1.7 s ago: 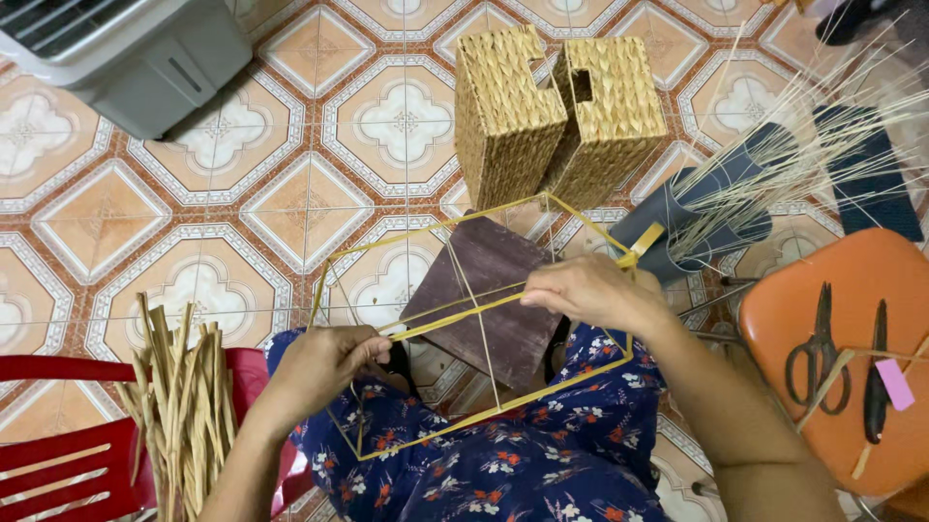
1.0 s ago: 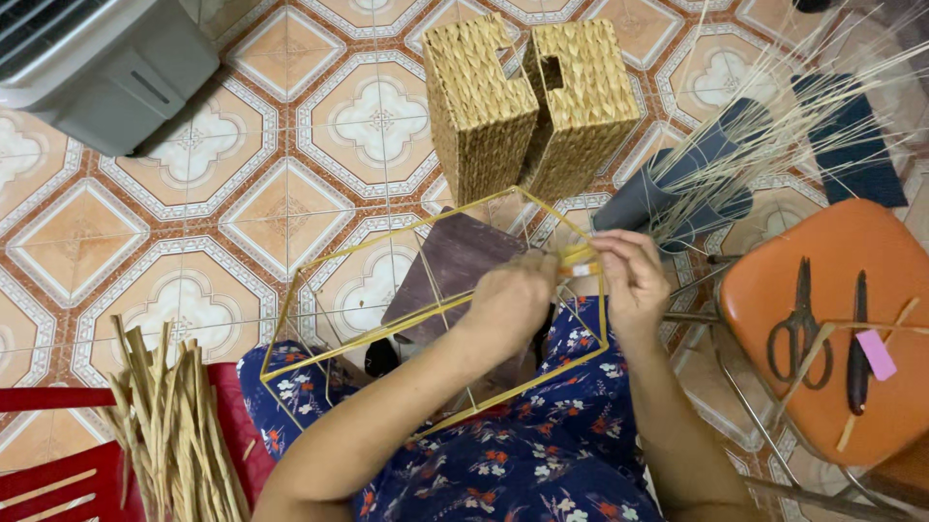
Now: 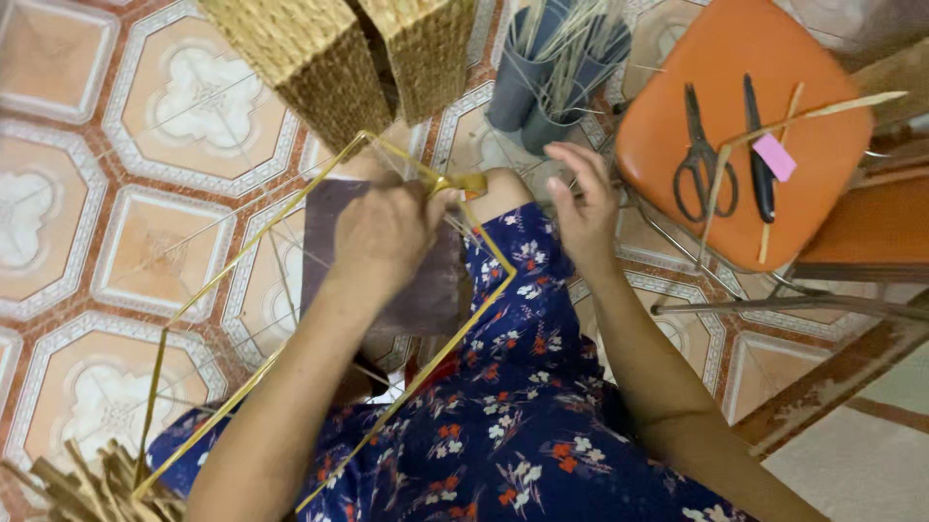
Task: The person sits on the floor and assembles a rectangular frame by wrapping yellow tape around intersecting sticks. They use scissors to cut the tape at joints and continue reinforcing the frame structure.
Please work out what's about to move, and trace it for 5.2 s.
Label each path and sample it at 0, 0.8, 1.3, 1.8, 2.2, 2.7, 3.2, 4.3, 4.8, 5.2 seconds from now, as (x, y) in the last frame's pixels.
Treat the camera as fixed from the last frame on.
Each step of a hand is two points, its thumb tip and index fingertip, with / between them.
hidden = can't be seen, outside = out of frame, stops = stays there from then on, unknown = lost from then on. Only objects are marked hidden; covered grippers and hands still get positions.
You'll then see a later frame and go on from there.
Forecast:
rectangular wire frame with yellow taped edges: (331, 316) (331, 319) (324, 322) (322, 310) (328, 314) (330, 327) (319, 331) (302, 352) (304, 333) (280, 325)
roll of yellow tape: (459, 186) (454, 195) (486, 162) (488, 129) (492, 130) (495, 125) (495, 123) outside (93, 298) (5, 461)
large black scissors: (701, 157) (701, 157) (698, 159) (693, 153) (681, 156) (612, 203) (547, 232) (445, 139) (444, 129) (443, 117)
left hand: (453, 192)/(414, 209) (456, 183)/(447, 171) (475, 178)/(482, 158) (458, 161)/(467, 151) (455, 168)/(470, 149) (458, 160)/(471, 139) (457, 162)/(472, 137) (302, 61)/(285, 32) (177, 343)/(150, 342) (101, 474)/(69, 485)
right hand: (554, 179)/(555, 150) (751, 180)/(750, 173) (710, 197)/(723, 175) (686, 183)/(713, 157) (676, 159)/(683, 151) (606, 243)/(601, 189) (547, 272)/(536, 217) (454, 176)/(450, 118) (429, 149)/(426, 113) (425, 138)/(428, 103)

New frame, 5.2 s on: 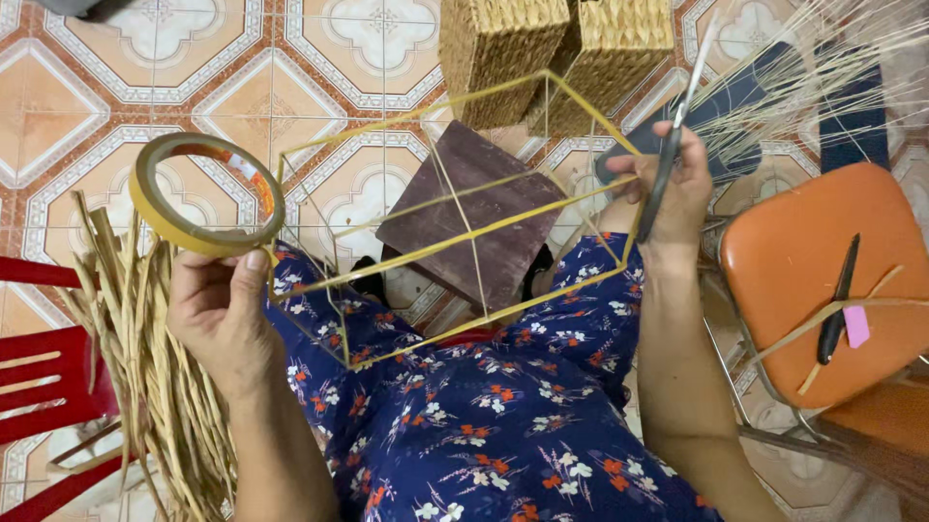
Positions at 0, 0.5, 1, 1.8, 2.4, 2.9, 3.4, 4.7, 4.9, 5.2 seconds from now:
rectangular wire frame with yellow taped edges: (453, 225) (512, 117) (490, 149) (547, 193) (504, 223) (507, 205) stops
roll of yellow tape: (208, 194) (215, 188) outside (323, 131) (387, 253) (353, 249) (361, 280) (523, 267) (570, 285) (722, 265)
large black scissors: (671, 145) (626, 191) (632, 221) (801, 149) (690, 120) (796, 224) (830, 245) stops
left hand: (256, 252)/(231, 245) (263, 245)/(237, 239) (263, 9)/(253, 11) (370, 200)/(357, 186) (400, 289)/(399, 279) (374, 291)/(362, 279) (373, 355)/(360, 330) (464, 245)/(452, 234) stops
right hand: (640, 153)/(659, 128) (609, 195)/(623, 159) (615, 220)/(631, 198) (708, 151)/(769, 132) (625, 127)/(662, 79) (771, 229)/(810, 223) (792, 186)/(816, 152) (584, 278)/(550, 273) (639, 297)/(585, 270) (729, 277)/(742, 248)

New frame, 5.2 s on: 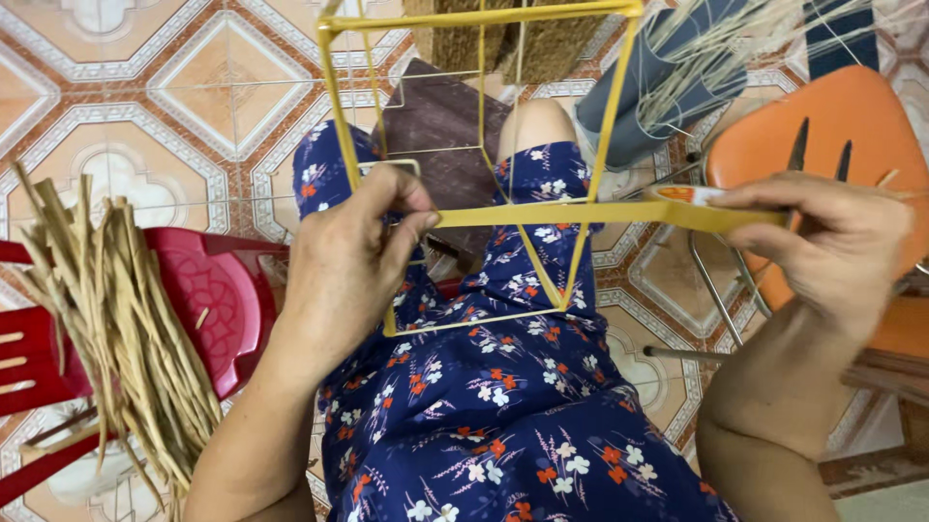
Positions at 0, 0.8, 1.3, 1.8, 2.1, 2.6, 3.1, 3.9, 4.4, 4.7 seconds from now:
rectangular wire frame with yellow taped edges: (467, 160) (474, 160) (473, 137) (465, 127) (443, 128) (447, 145) (447, 145) (447, 145) (460, 167) (478, 153)
roll of yellow tape: (714, 209) (610, 189) (626, 193) (672, 194) (661, 180) (672, 191) (670, 176) (703, 146) outside (142, 178)
large black scissors: (797, 157) (797, 157) (797, 157) (797, 157) (797, 157) (803, 189) (714, 297) (610, 267) (606, 216) (610, 240)
left hand: (431, 215)/(413, 207) (470, 230)/(503, 179) (566, 216)/(568, 206) (630, 177)/(630, 160) (627, 170)/(631, 161) (632, 150)/(642, 144) (622, 142)/(638, 134) (668, 135)/(682, 121) (361, 92)/(334, 70) (209, 240)/(181, 224)
right hand: (722, 222)/(736, 189) (627, 199)/(626, 179) (637, 197)/(635, 180) (656, 199)/(663, 178) (766, 174)/(772, 157) (784, 222)/(812, 205) (708, 350)/(664, 276) (582, 283)/(576, 255) (570, 203)/(607, 166) (560, 255)/(576, 214)

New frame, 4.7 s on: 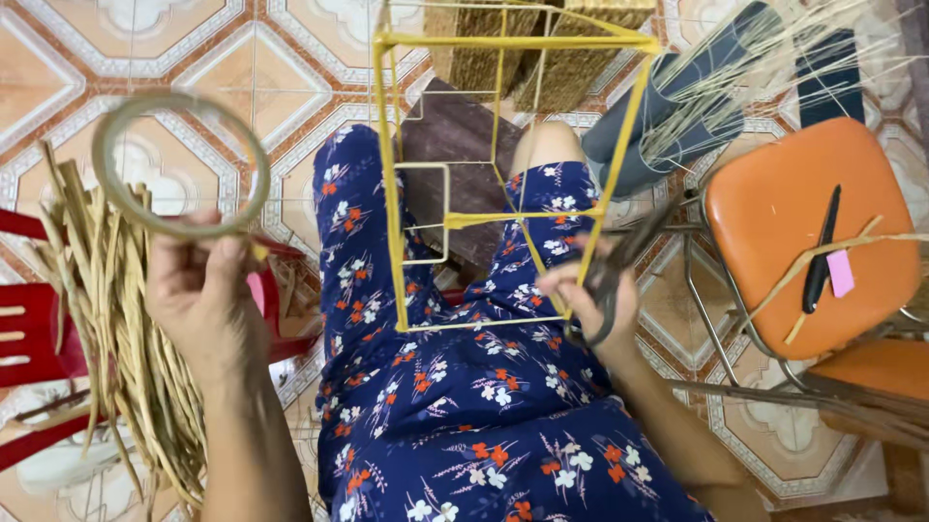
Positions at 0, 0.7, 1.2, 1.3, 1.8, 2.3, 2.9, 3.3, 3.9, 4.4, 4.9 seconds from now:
rectangular wire frame with yellow taped edges: (501, 171) (480, 82) (449, 74) (449, 74) (473, 85) (487, 91) (496, 91) (516, 95) (502, 93) stops
roll of yellow tape: (183, 165) (265, 221) (534, 296) (535, 254) (537, 214) (720, 209) (673, 181) (655, 180) (649, 193) (670, 207) (681, 191)
large black scissors: (621, 261) (635, 78) (646, 233) (656, 218) (656, 184) (773, 154) (759, 153) (762, 158) (755, 173) (776, 199) (620, 300)
left hand: (238, 231)/(213, 213) (293, 294)/(271, 264) (454, 332)/(471, 288) (430, 255)/(419, 221) (404, 189)/(381, 166) (417, 196)/(408, 161) (407, 198)/(386, 146) (458, 197)/(453, 193) (590, 197)/(583, 190) (626, 192)/(636, 184) (622, 191)/(648, 174)
right hand: (568, 275)/(585, 237) (613, 68)/(604, 50) (613, 289)/(586, 223) (623, 273)/(600, 214) (618, 221)/(605, 174) (749, 218)/(703, 149) (685, 186)/(709, 142) (690, 182)/(703, 147) (672, 198)/(688, 158) (678, 222)/(724, 176) (576, 330)/(576, 295)

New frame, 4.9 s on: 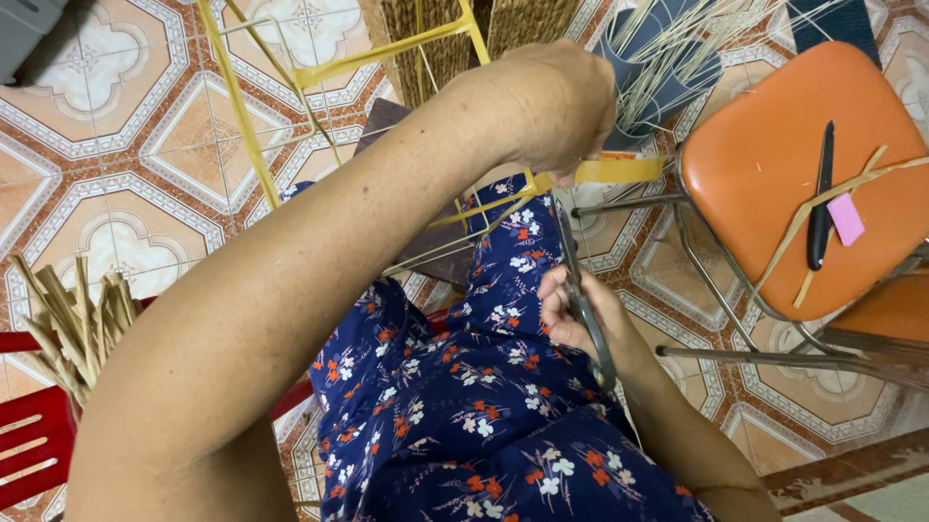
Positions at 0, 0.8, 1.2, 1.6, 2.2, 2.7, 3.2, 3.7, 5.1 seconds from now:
rectangular wire frame with yellow taped edges: (374, 123) (374, 123) (398, 131) (403, 155) (414, 134) (416, 112) (410, 142) (410, 142) (412, 163)
roll of yellow tape: (617, 168) (302, 155) (101, 146) (290, 217) (294, 161) (297, 146) (287, 281) (419, 277) (548, 211)
large black scissors: (579, 294) (640, 202) (585, 180) (536, 162) (504, 29) (501, 10) (603, 136) (491, 251) (576, 207)
right hand: (549, 329)/(546, 290) (565, 192)/(594, 177) (528, 187)/(531, 158) (491, 169)/(502, 152) outside outside (561, 136)/(560, 113) (458, 292)/(445, 251) (554, 234)/(564, 183)

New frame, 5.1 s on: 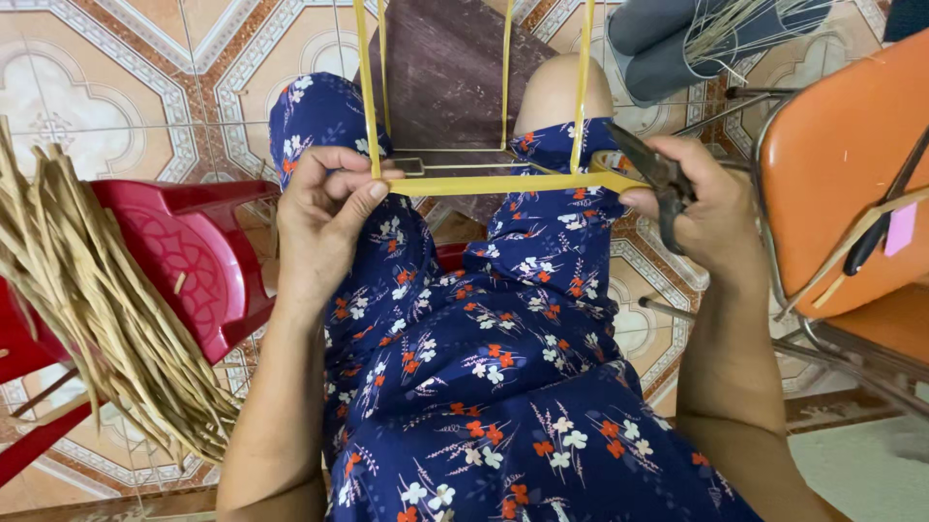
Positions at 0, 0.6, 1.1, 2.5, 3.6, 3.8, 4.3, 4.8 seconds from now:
rectangular wire frame with yellow taped edges: (476, 80) (465, 56) (463, 27) (435, 38) (470, 31) (451, 24) outside (476, 95)
roll of yellow tape: (621, 174) (626, 187) (650, 188) (618, 167) outside outside (251, 47) (210, 16)
large black scissors: (658, 177) (602, 170) (619, 178) (623, 294) (605, 219) (568, 178) (641, 125) (787, 59)
left hand: (381, 182)/(362, 161) (406, 193)/(410, 175) (542, 198)/(543, 175) (570, 157)/(584, 161) outside (305, 29)/(287, 4) (291, 114)/(282, 87) (269, 114)/(252, 76)
right hand: (621, 203)/(650, 145) (589, 183)/(617, 143) (598, 187)/(632, 148) (598, 325)/(591, 292) (578, 195)/(602, 175) (541, 176)/(568, 142) (575, 125)/(592, 87) outside

